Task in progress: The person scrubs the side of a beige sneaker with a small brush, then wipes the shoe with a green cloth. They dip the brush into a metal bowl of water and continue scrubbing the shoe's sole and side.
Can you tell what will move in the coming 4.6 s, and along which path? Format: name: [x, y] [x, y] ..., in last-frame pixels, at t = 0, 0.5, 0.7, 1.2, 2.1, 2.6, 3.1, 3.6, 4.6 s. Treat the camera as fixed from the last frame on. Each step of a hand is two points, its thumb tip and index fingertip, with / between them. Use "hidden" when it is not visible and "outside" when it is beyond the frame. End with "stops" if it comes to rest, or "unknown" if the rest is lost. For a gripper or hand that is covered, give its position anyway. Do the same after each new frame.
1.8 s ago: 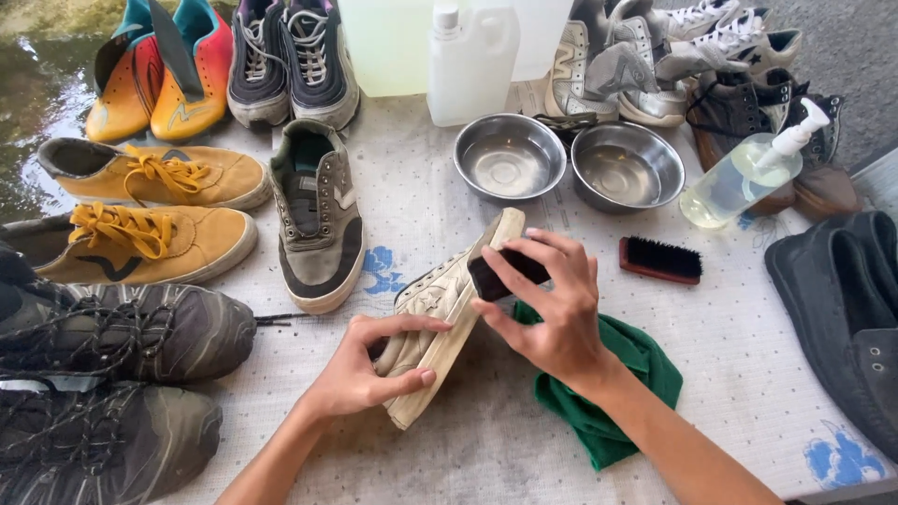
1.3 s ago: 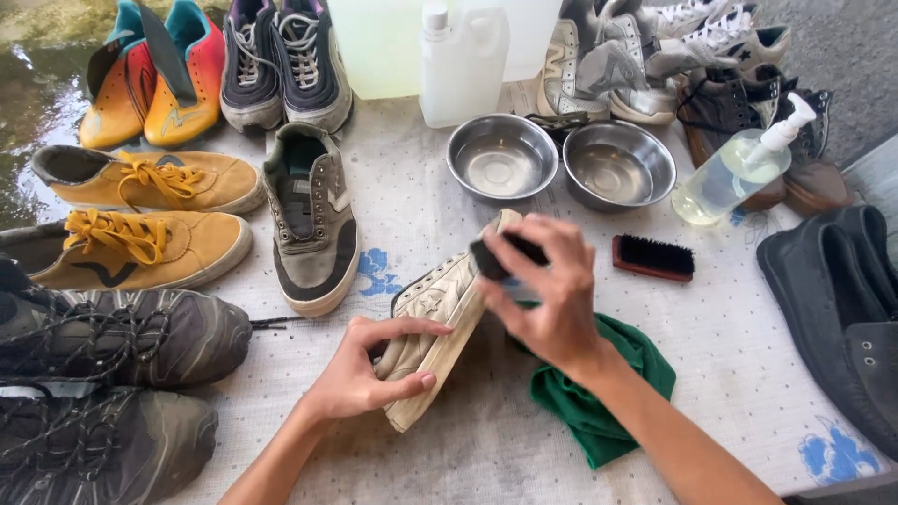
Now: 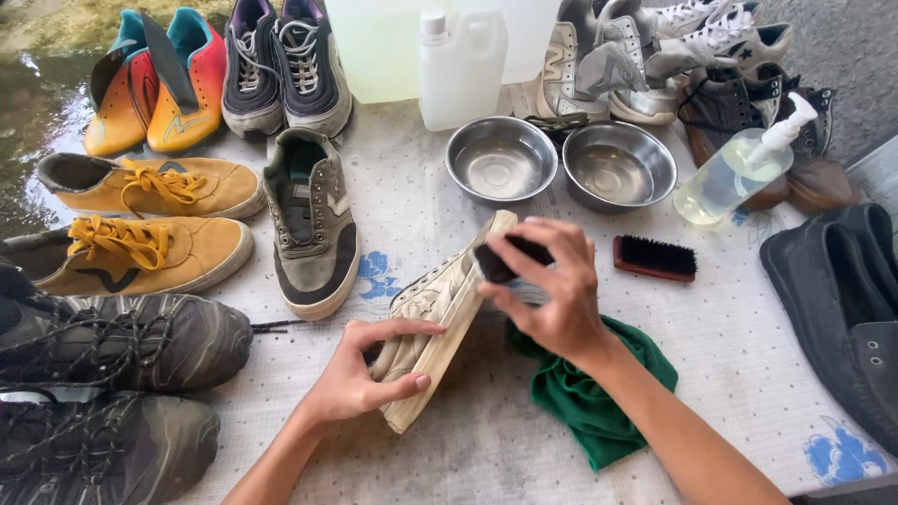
small black scrubbing brush: [512, 258] [520, 257] [532, 218] [516, 249] [524, 237] [523, 240] [514, 275] [519, 246] [518, 257]
right hand: [485, 280]/[496, 236] [491, 282]/[498, 237] [499, 250]/[511, 207] [509, 272]/[497, 226] [509, 259]/[506, 216] [518, 258]/[507, 221] [505, 288]/[499, 250] [511, 263]/[504, 228] [509, 275]/[502, 240]

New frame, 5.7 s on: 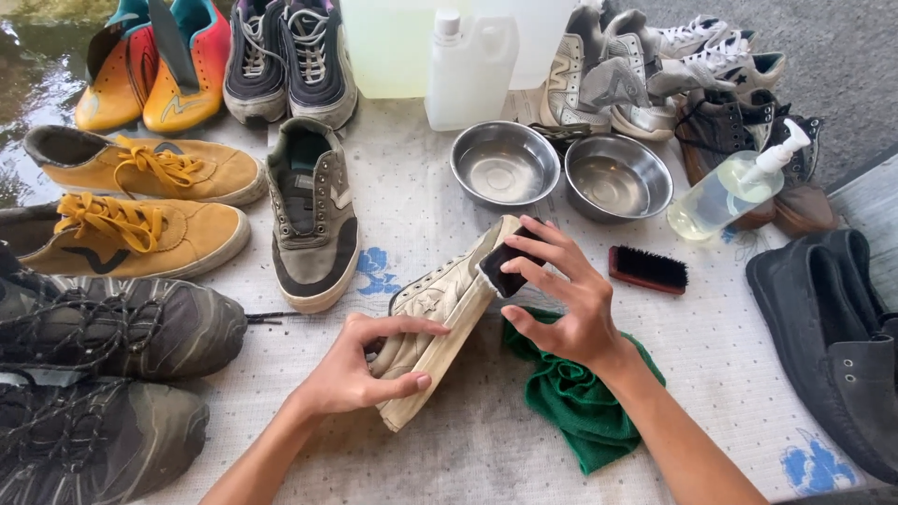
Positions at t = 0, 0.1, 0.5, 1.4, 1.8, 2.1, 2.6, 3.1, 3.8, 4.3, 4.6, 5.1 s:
beige sneaker: [439, 320] [437, 318] [439, 318] [418, 343] [405, 344] [406, 324] [407, 326] [407, 321] [405, 329] stops
small black scrubbing brush: [514, 262] [510, 260] [518, 260] [511, 283] [505, 285] [520, 259] [493, 268] [510, 253] [493, 276] [499, 266] [493, 273] [510, 264]
left hand: [430, 376]/[446, 334] [430, 377]/[446, 334] [428, 376]/[445, 333] [400, 362]/[417, 321] [376, 356]/[394, 313] [394, 354]/[411, 314] [389, 361]/[408, 320] [397, 359]/[416, 319] [400, 367]/[419, 326] [401, 369]/[420, 329] stops
right hand: [506, 300]/[502, 269] [497, 294]/[504, 261] [503, 307]/[502, 250] [503, 332]/[492, 283] [484, 337]/[480, 288] [491, 295]/[497, 249] [473, 307]/[480, 252] [481, 293]/[491, 242] [466, 317]/[469, 264] [476, 306]/[481, 256] stops

